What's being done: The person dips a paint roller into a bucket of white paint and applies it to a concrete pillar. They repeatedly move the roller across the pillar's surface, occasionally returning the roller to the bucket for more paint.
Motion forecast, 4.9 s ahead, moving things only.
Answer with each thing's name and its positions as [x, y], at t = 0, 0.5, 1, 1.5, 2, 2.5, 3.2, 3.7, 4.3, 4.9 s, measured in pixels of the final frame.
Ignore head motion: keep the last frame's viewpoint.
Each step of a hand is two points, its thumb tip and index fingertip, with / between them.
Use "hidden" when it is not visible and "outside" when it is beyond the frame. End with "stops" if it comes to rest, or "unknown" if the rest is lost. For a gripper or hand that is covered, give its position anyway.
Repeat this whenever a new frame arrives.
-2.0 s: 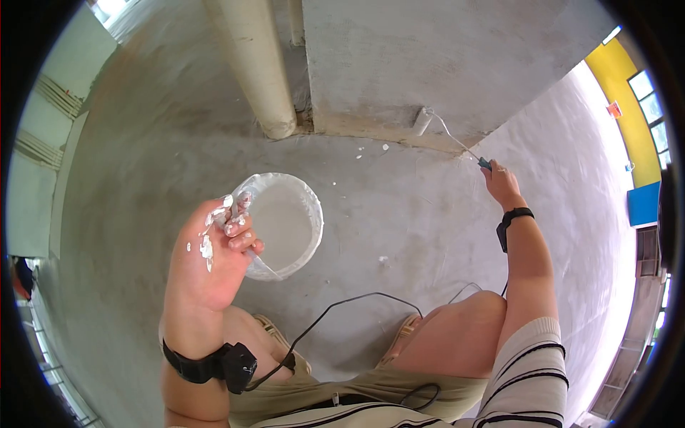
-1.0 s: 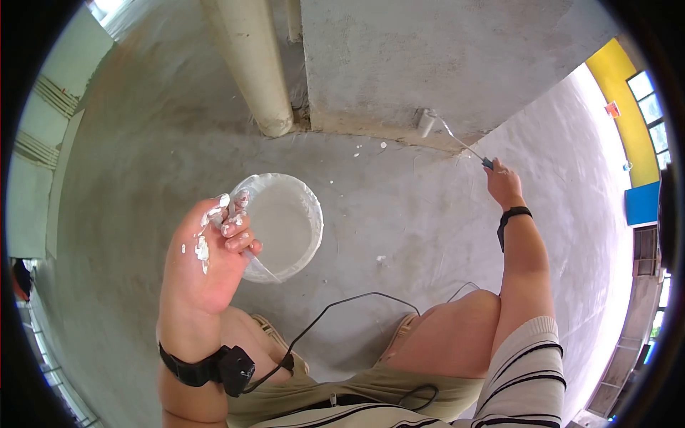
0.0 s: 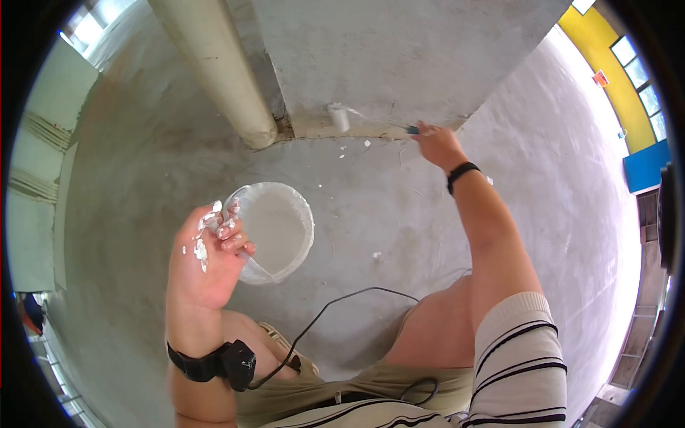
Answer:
white paint bucket: [270, 232] [260, 235] [263, 236] [247, 241] [250, 241] [257, 242] [232, 247] [251, 240] [242, 246] [249, 245]
small paint roller with teal handle: [371, 121] [417, 130] [366, 118] [310, 130] [296, 214] [300, 222] [291, 189] [297, 164] [298, 198] [308, 192]
left hand: [212, 204]/[233, 208] [202, 210]/[225, 213] [203, 213]/[226, 216] [205, 214]/[219, 221] [212, 214]/[223, 222] [222, 214]/[247, 217] [179, 214]/[206, 215] [198, 211]/[226, 213] [191, 208]/[210, 215] [196, 210]/[221, 212]
right hand: [415, 137]/[421, 128] [457, 152]/[461, 147] [410, 134]/[420, 130] [391, 142]/[394, 145] [335, 204]/[354, 195] [331, 211]/[357, 205] [363, 173]/[355, 166] [370, 159]/[367, 157] [366, 176]/[359, 164] [375, 172]/[373, 166]

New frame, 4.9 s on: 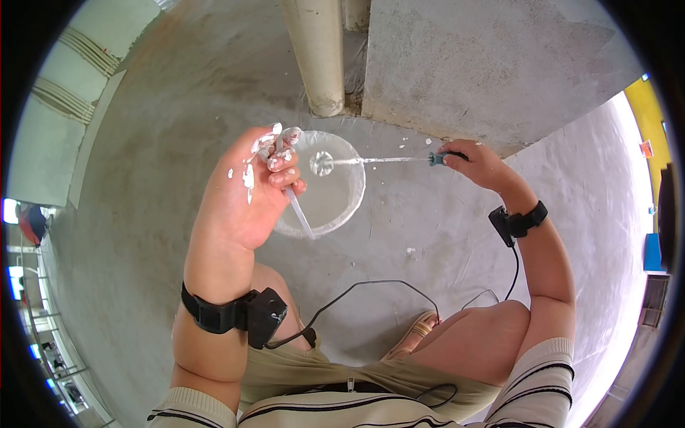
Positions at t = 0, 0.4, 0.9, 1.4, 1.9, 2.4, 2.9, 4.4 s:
white paint bucket: [316, 184] [320, 187] [317, 188] [319, 177] [307, 185] [312, 176] [315, 168] [329, 181]
small paint roller with teal handle: [372, 160] [384, 126] [370, 128] [381, 109] [397, 90] [445, 119] [398, 116] [399, 109]
left hand: [268, 126]/[294, 139] [277, 135]/[298, 150] [279, 129]/[302, 146] [268, 125]/[294, 144] [256, 120]/[279, 142] [257, 121]/[279, 144] [264, 117]/[283, 140] [271, 123]/[297, 145]
right hand: [446, 159]/[443, 154] [457, 141]/[452, 158] [440, 143]/[441, 164] [449, 142]/[450, 148] [460, 133]/[455, 133] [479, 158]/[486, 153] [431, 144]/[440, 139] [445, 141]/[454, 138]

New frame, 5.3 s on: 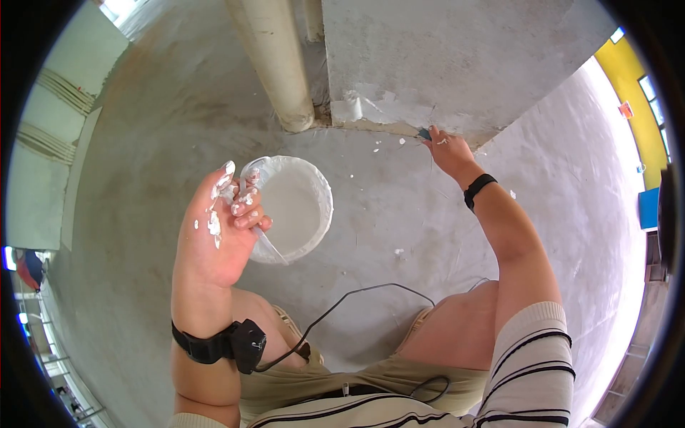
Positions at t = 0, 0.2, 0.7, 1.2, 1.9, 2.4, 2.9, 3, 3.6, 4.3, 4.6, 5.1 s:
white paint bucket: [285, 209] [287, 212] [296, 211] [290, 211] [291, 210] [290, 205] [290, 207] [290, 208] [293, 212] [299, 218] [307, 216] [303, 213]
small paint roller with teal handle: [383, 113] [383, 113] [373, 116] [402, 121] [429, 128] [365, 101] [363, 107] [369, 102] [412, 109] [420, 122] [450, 128] [501, 147]
right hand: [426, 141]/[433, 129] [423, 141]/[431, 129] [412, 141]/[420, 127] [443, 151]/[448, 136] [467, 154]/[473, 143] [410, 125]/[418, 117] [413, 130]/[419, 119] [416, 127]/[424, 119] [453, 141]/[456, 127] [459, 147]/[466, 137] [485, 158]/[492, 148] [524, 181]/[531, 175]

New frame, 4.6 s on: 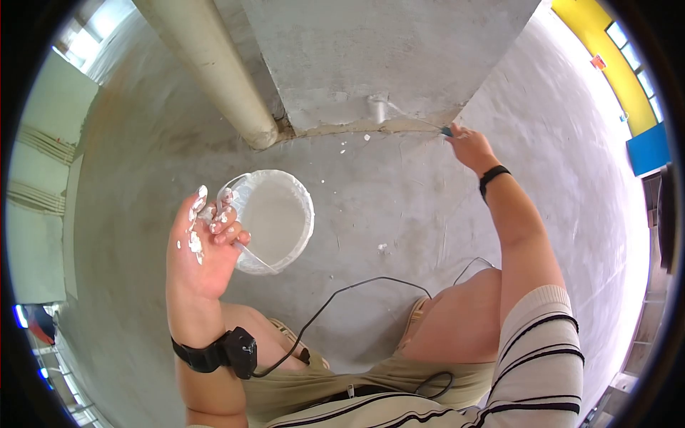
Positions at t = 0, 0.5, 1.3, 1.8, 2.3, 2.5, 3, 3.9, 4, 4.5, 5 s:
small paint roller with teal handle: [408, 117] [464, 125] [495, 126] [493, 128] [426, 127] [442, 122] [486, 126] [427, 115] [420, 115] [342, 129] [317, 125]
right hand: [448, 138]/[454, 127] [494, 152]/[500, 145] [521, 159]/[528, 157] [523, 161]/[530, 161] [463, 140]/[468, 131] [477, 140]/[484, 135] [515, 159]/[522, 156] [469, 137]/[476, 133] [461, 135]/[469, 130] [376, 133]/[384, 124] [355, 134]/[362, 126]

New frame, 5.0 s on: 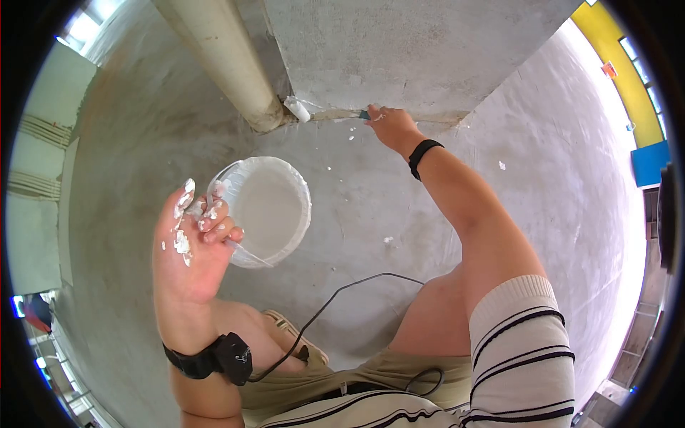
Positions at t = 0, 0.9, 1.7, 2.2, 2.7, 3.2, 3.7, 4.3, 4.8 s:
white paint bucket: [263, 212] [259, 212] [265, 214] [268, 215] [272, 217] [272, 219] [277, 220] [285, 222] [278, 220]
small paint roller with teal handle: [329, 110] [375, 117] [373, 114] [449, 115] [404, 113] [484, 120] [449, 119] [474, 121] [495, 125]
right hand: [370, 122]/[377, 114] [416, 126]/[422, 116] [414, 126]/[418, 114] [487, 143]/[494, 134] [444, 126]/[451, 118] [516, 151]/[523, 143] [486, 135]/[493, 128] [510, 147]/[515, 138] [525, 149]/[531, 144]

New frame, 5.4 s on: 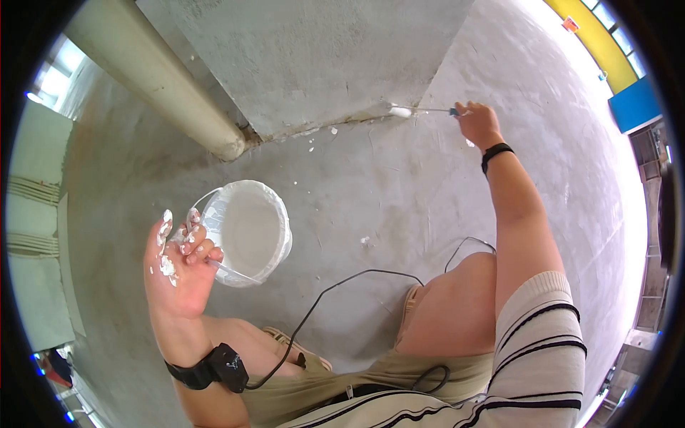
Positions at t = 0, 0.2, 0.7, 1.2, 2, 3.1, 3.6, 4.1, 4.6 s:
small paint roller with teal handle: [422, 109] [449, 106] [412, 106] [396, 109] [404, 113] [423, 110] [440, 106] [432, 112] [448, 106]
right hand: [459, 118]/[462, 113] [485, 122]/[489, 117] [449, 118]/[458, 115] [433, 118]/[437, 111] [438, 119]/[445, 114] [458, 123]/[465, 119] [474, 124]/[481, 121] [466, 122]/[471, 120] [484, 125]/[491, 121]

